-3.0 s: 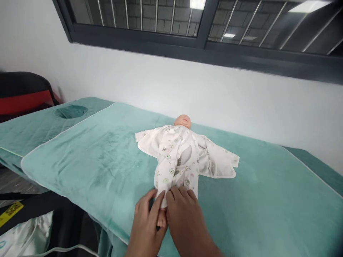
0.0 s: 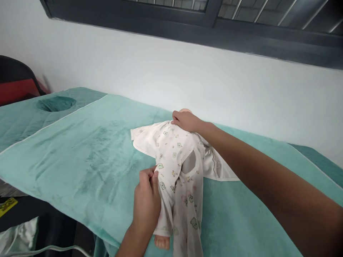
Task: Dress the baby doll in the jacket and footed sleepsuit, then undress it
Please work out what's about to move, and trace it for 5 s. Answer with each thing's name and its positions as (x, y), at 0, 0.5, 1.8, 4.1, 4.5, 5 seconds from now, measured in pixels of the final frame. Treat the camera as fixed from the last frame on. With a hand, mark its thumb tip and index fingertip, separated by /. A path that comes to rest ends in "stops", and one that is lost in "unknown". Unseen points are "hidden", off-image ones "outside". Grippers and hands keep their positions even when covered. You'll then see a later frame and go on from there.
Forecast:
white patterned baby pants: (180, 178) (173, 179) (175, 179) (182, 188) (177, 178) (179, 173)
left hand: (156, 173)/(155, 177) (139, 174)/(136, 179) (147, 184)/(154, 179) (142, 217)/(144, 209) (175, 126)/(177, 125) (187, 125)/(181, 127)
right hand: (172, 121)/(175, 122) (170, 121)/(169, 118) (168, 120)/(171, 119) (207, 248)/(201, 238) (195, 130)/(195, 131) (199, 134)/(202, 136)

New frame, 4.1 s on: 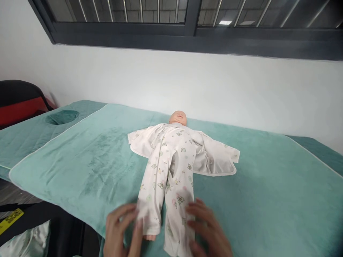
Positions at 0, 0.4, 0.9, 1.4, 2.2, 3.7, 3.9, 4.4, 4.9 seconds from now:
white patterned baby pants: (170, 182) (170, 176) (171, 172) (173, 174) (175, 177) (171, 174) (171, 175) (171, 178) (166, 179)
left hand: (135, 209)/(137, 202) (166, 127)/(168, 127) (176, 126)/(172, 128) (180, 129)/(180, 130) (179, 132)/(178, 134) (157, 132)/(154, 141) (153, 139)/(156, 143) (158, 162)/(161, 148) (151, 165)/(155, 155)
right hand: (191, 232)/(185, 223) (185, 130)/(186, 131) (189, 133)/(192, 135) (200, 131)/(201, 136) (189, 123)/(187, 129) (194, 136)/(191, 134) (194, 152)/(190, 152) (192, 171)/(186, 171) (190, 181)/(185, 180)

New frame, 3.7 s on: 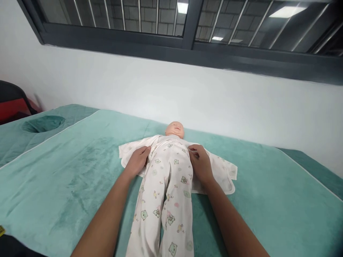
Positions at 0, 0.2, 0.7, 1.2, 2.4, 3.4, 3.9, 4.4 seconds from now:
white patterned baby pants: (165, 193) (165, 193) (165, 199) (161, 201) (170, 221) stops
white patterned baby jacket: (191, 147) (191, 147) (191, 147) (191, 147) (204, 170) (182, 170) (175, 172) (174, 167)
left hand: (151, 146)/(147, 156) (147, 154)/(149, 158) (151, 181)/(155, 164) (143, 184)/(148, 172) (148, 200)/(153, 200) (175, 198)/(176, 198) (163, 150)/(168, 147) (174, 135)/(175, 139)
right hand: (191, 151)/(188, 149) (191, 170)/(187, 169) (189, 192)/(182, 193) (187, 207)/(181, 205) (194, 214)/(186, 216) (194, 191)/(194, 197) (178, 144)/(183, 150) (182, 140)/(179, 140)

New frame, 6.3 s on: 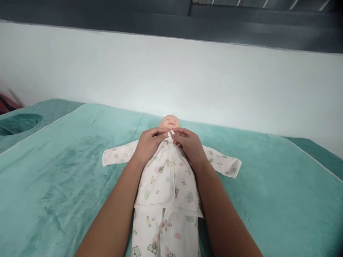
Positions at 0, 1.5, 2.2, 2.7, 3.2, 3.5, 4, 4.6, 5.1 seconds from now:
left hand: (169, 133)/(170, 133) (167, 136)/(168, 132) (166, 135)/(172, 135) (167, 133)/(171, 136) (168, 134)/(173, 139) (162, 132)/(166, 137) (166, 143)/(166, 147) (170, 141)/(170, 144) (170, 141)/(169, 141)
right hand: (173, 136)/(172, 132) (175, 138)/(173, 132) (177, 137)/(173, 136) (177, 137)/(172, 136) (176, 137)/(171, 136) (176, 137)/(172, 136) (169, 147)/(176, 154) (172, 141)/(174, 145) (173, 139)/(175, 143)

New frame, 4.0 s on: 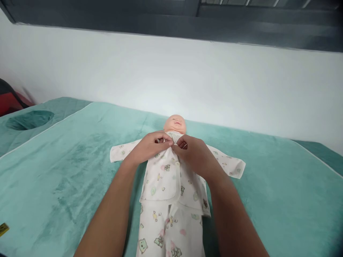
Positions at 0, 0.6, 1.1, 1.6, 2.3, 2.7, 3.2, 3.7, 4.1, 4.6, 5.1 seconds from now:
left hand: (173, 142)/(173, 146) (177, 140)/(176, 143) (178, 140)/(176, 140) (178, 140)/(175, 142) (178, 143)/(172, 141) (176, 143)/(174, 141) (175, 142)/(173, 144) (177, 165)/(173, 165) (176, 167)/(173, 166) (180, 164)/(178, 163) (181, 165)/(177, 163)
right hand: (176, 146)/(183, 153) (179, 140)/(180, 144) (180, 139)/(182, 143) (181, 141)/(179, 144) (177, 145)/(176, 141) (179, 142)/(178, 141) (181, 137)/(181, 144) (179, 159)/(193, 174) (185, 163)/(192, 172) (181, 165)/(186, 174) (184, 160)/(185, 176)

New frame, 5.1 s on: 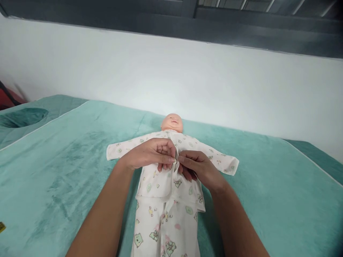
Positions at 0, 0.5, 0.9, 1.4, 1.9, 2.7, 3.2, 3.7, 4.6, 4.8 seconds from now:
white patterned baby jacket: (170, 172) (171, 172) (171, 172) (171, 172) (173, 170) (169, 173) (169, 173) (170, 167) (173, 165) (171, 164)
left hand: (176, 161)/(173, 159) (176, 162)/(171, 159) (175, 162)/(171, 158) (174, 161)/(172, 159) (167, 164)/(165, 166) (149, 212)/(156, 198) (140, 207)/(147, 204) (117, 164)/(114, 149) (113, 155)/(111, 141) (113, 155)/(115, 140)
right hand: (179, 156)/(181, 172) (173, 166)/(177, 165) (174, 161)/(176, 163) (175, 161)/(176, 161) (180, 172)/(184, 176) (190, 215)/(196, 215) (185, 232)/(183, 232) (234, 171)/(237, 165) (233, 159)/(232, 148) (209, 154)/(203, 145)

